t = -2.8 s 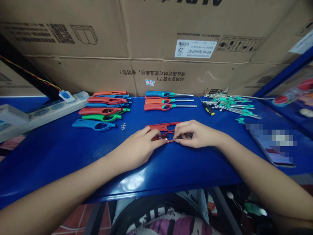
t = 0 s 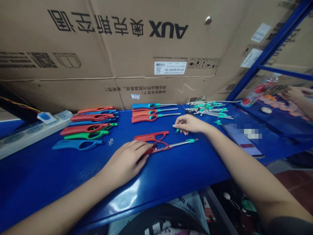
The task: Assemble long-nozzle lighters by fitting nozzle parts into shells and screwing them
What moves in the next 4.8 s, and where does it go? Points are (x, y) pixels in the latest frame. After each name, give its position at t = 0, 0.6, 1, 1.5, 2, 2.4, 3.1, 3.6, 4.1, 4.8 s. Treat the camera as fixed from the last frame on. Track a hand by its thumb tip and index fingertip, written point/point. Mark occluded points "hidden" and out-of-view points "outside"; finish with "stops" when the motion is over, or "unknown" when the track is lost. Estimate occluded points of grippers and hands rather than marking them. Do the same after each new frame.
small green trigger piece: (178, 131) (175, 131) (168, 133) (158, 147) stops
left hand: (147, 155)/(154, 147) (148, 154)/(155, 147) (149, 156)/(154, 147) (149, 156)/(153, 148) (149, 156)/(152, 149) (149, 156)/(152, 150) (150, 157)/(152, 149) (150, 157)/(151, 154) (151, 150)/(152, 153) (152, 150)/(153, 153)
right hand: (173, 127)/(177, 128) (176, 133)/(175, 130) (170, 133)/(171, 133) (162, 147)/(165, 147) (161, 148)/(163, 148) (161, 149)/(163, 150) (160, 149)/(163, 149) (160, 150)/(163, 150) (161, 149)/(162, 151) (162, 147)/(162, 150)

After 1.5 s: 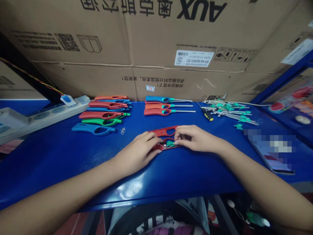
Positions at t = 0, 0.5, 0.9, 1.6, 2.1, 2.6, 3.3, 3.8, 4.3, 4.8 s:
left hand: (160, 150)/(165, 143) (160, 151)/(164, 144) (160, 151)/(163, 145) (160, 151)/(163, 144) (161, 152)/(162, 149) (163, 145)/(163, 148) (164, 145)/(164, 148) (162, 153)/(168, 149) (159, 152)/(163, 148) (159, 152)/(161, 142)
right hand: (175, 144)/(178, 144) (173, 144)/(175, 145) (172, 145)/(175, 147) (172, 145)/(174, 146) stops

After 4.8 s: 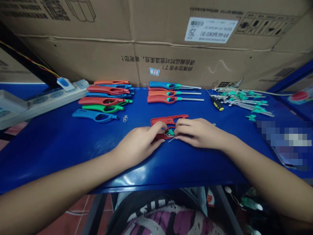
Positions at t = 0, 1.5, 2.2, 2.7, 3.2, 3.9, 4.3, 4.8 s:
red lighter shell half with wiring: (163, 136) (167, 135) (170, 134) (168, 132) (167, 134) (164, 138) (161, 137) (170, 134)
metal nozzle with green collar: hidden hidden hidden (206, 132) (208, 134) (217, 129) stops
left hand: (162, 141)/(166, 132) (163, 141)/(174, 138) (165, 139)/(170, 137) (163, 137)/(169, 136) (162, 138)/(171, 132) (169, 127)/(173, 126) (166, 125)/(161, 124) (166, 127)/(163, 130)
right hand: (178, 137)/(177, 137) (183, 134)/(182, 136) (182, 143)/(177, 142) (217, 97)/(211, 91) (222, 99)/(222, 98) (169, 126)/(169, 127) (174, 142)/(173, 141) (172, 127)/(177, 128)

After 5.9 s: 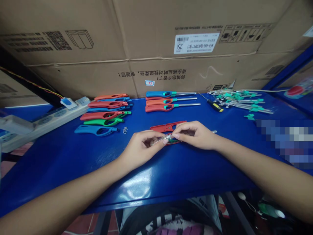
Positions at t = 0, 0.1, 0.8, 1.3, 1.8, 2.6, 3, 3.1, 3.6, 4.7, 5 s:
red lighter shell half with wiring: (169, 142) (169, 142) (169, 142) (169, 142) (169, 142) (165, 141) (162, 143) (161, 143) (159, 144) (161, 143) (163, 141)
metal nozzle with green collar: (214, 132) (214, 132) (214, 132) (214, 132) (214, 132) (216, 134) (206, 131) (205, 130) (205, 132) (206, 132) hidden
left hand: (168, 142)/(167, 140) (168, 142)/(167, 140) (168, 143)/(169, 140) (168, 142)/(173, 139) (168, 141)/(170, 138) (159, 144)/(159, 142) (158, 144)/(161, 142) (158, 144)/(160, 143) (158, 144)/(159, 144) stops
right hand: (173, 138)/(172, 140) (173, 138)/(172, 140) (173, 138)/(173, 141) (172, 138)/(173, 142) (172, 137)/(173, 139) (175, 126)/(173, 132) (174, 141)/(165, 140) (175, 145)/(164, 143) (175, 147)/(164, 143) (173, 152)/(165, 146) (180, 128)/(174, 128)

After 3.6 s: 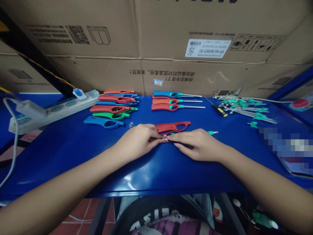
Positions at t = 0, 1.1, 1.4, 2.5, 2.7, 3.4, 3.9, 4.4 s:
red lighter shell cover half: (172, 127) (172, 127) (172, 127) (172, 127) (171, 127) (172, 123) (170, 132) (168, 137)
metal nozzle with green collar: (209, 133) (210, 133) hidden hidden hidden (198, 139) (196, 140) (205, 139)
left hand: (162, 140)/(163, 141) (162, 140)/(161, 141) (161, 140)/(161, 140) (161, 140)/(166, 138) (162, 141)/(165, 139) (165, 137)/(171, 125) (162, 139)/(165, 129) (159, 143)/(159, 138)
right hand: (178, 145)/(168, 141) (176, 150)/(168, 143) (184, 128)/(178, 127) (183, 136)/(183, 137) (186, 131)/(183, 132) (185, 121)/(184, 123) (181, 128)/(177, 125) (178, 142)/(174, 133)

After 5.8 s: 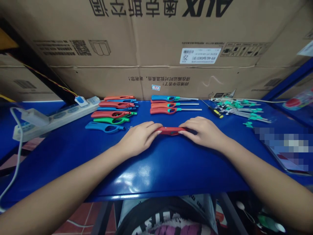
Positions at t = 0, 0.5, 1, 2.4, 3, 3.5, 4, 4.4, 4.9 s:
red lighter shell half with wiring: (168, 133) (166, 142) (165, 137) (160, 136) (160, 141) (164, 141) (168, 143) (172, 148) (172, 147)
red lighter shell cover half: (168, 130) (166, 139) (165, 134) (160, 133) (160, 138) (164, 138) (168, 141) (172, 145) (171, 145)
metal nozzle with green collar: (215, 134) (210, 132) hidden (191, 128) (195, 132) (197, 136) (204, 138) (203, 141) (207, 139)
small green trigger piece: hidden hidden hidden hidden hidden (173, 139) (178, 142) (182, 146) hidden
black and yellow screwdriver: (217, 113) (217, 113) (217, 113) (217, 113) (217, 113) (217, 113) (203, 107) (188, 101) (151, 116)
left hand: (160, 133)/(163, 129) (167, 146)/(165, 137) (164, 140)/(165, 136) (165, 136)/(163, 140) (167, 139)/(164, 146) (163, 144)/(168, 132) (154, 146)/(162, 139) (161, 152)/(165, 145) (161, 152)/(165, 145)
right hand: (179, 133)/(179, 130) (177, 147)/(172, 137) (179, 139)/(175, 134) (179, 137)/(174, 131) (181, 139)/(176, 139) (184, 139)/(186, 133) unknown

